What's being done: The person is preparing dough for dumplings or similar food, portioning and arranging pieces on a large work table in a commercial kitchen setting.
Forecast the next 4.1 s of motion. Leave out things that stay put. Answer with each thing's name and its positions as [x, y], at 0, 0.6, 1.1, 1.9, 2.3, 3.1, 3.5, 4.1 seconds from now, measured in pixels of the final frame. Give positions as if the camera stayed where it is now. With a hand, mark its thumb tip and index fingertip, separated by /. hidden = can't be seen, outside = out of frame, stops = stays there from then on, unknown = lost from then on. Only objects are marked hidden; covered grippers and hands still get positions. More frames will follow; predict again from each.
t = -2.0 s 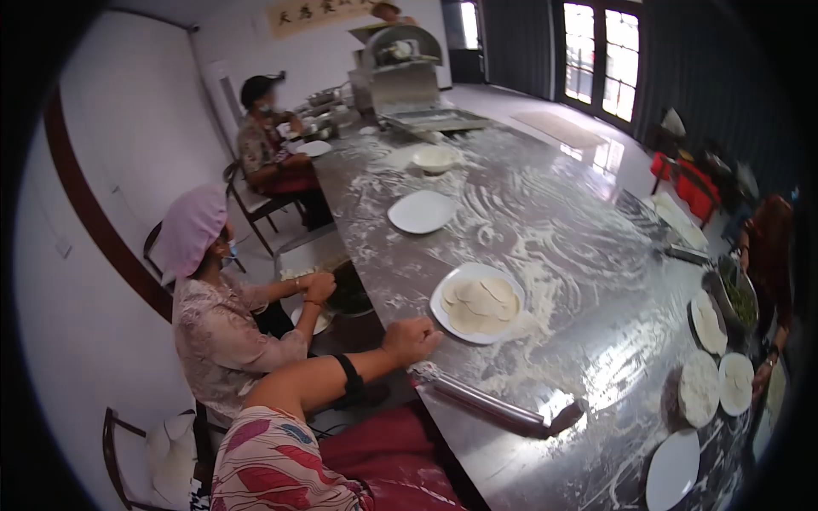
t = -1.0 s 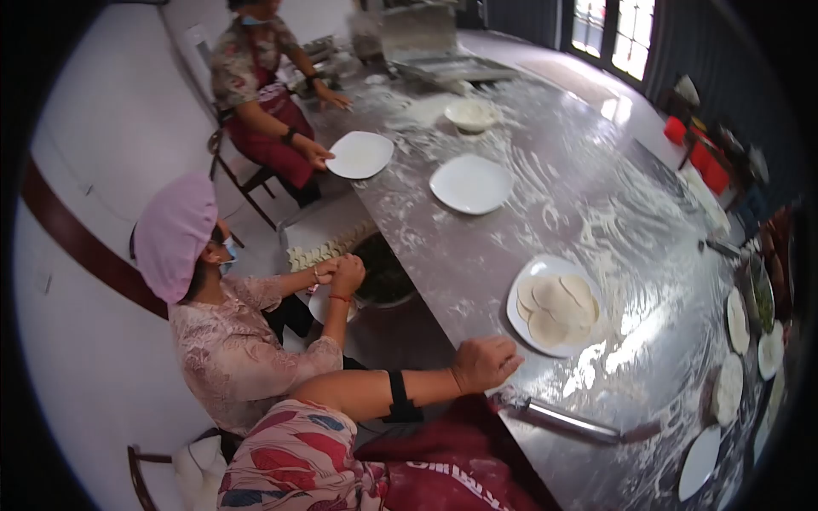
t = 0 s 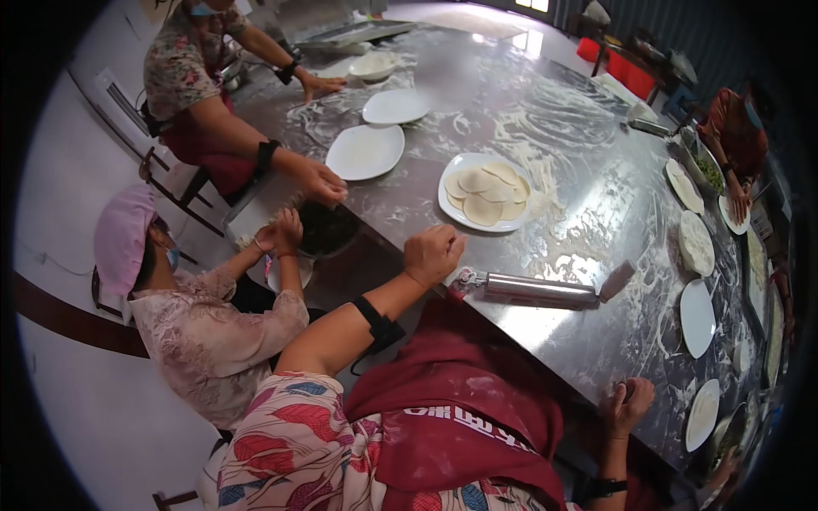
right hand: [622, 384]/[631, 384] [719, 198]/[692, 221] [669, 192]/[661, 190] unknown

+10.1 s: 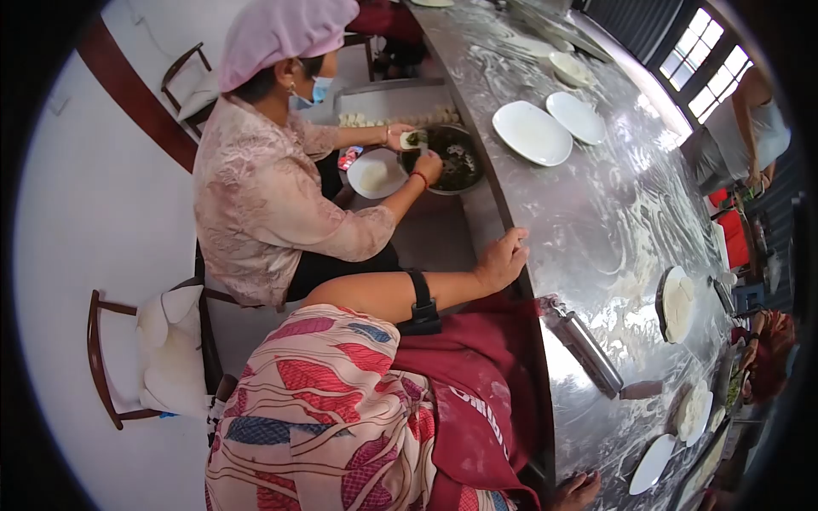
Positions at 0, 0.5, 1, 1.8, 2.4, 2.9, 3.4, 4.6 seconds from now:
left hand: [523, 250]/[524, 233] [563, 274]/[563, 271] [571, 283]/[565, 275] [570, 286]/[564, 277] unknown

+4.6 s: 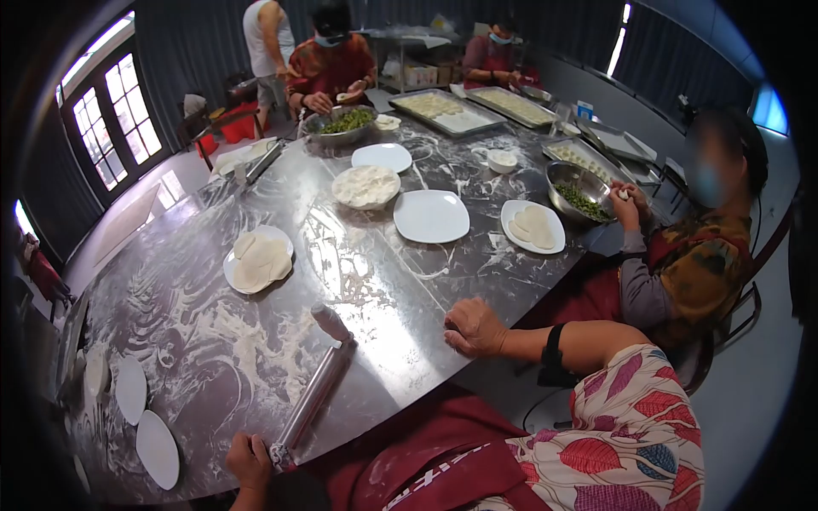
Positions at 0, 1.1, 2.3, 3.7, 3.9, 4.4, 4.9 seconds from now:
right hand: [450, 335]/[453, 325] [449, 335]/[454, 326] [449, 335]/[454, 325] [427, 319]/[431, 315] [377, 276]/[375, 272] [294, 241]/[295, 245] [278, 247]/[281, 254]

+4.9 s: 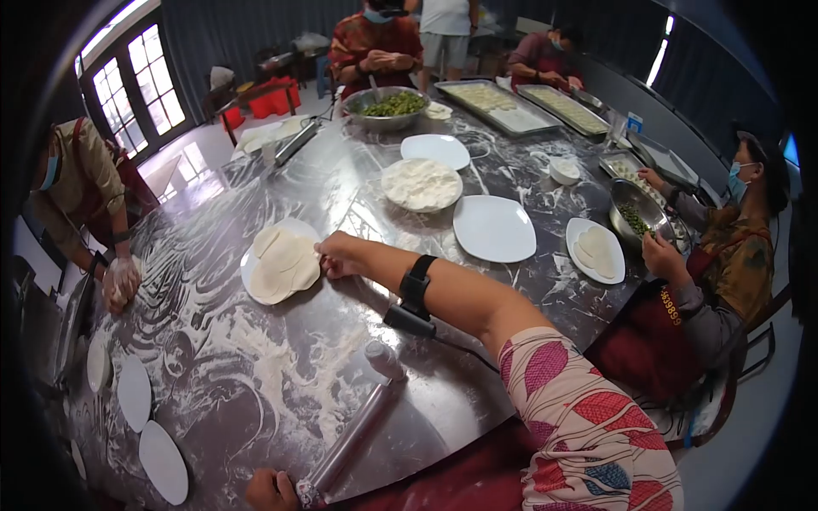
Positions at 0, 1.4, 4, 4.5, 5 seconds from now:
white plate of dumpling wrappers: [281, 262] [287, 268] [514, 179] stops

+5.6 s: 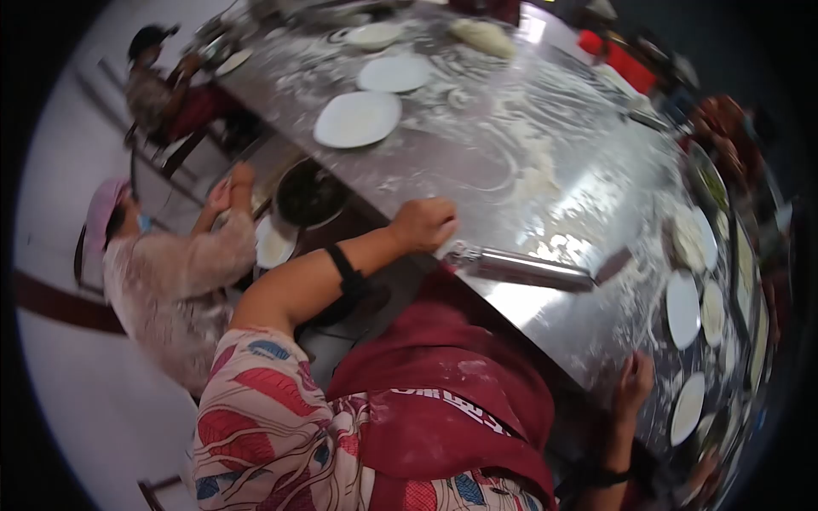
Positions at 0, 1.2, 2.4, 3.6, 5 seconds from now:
right hand: [634, 359]/[635, 353] [614, 367]/[618, 360] [615, 369]/[623, 364] [608, 362]/[613, 358] [612, 363]/[620, 359]

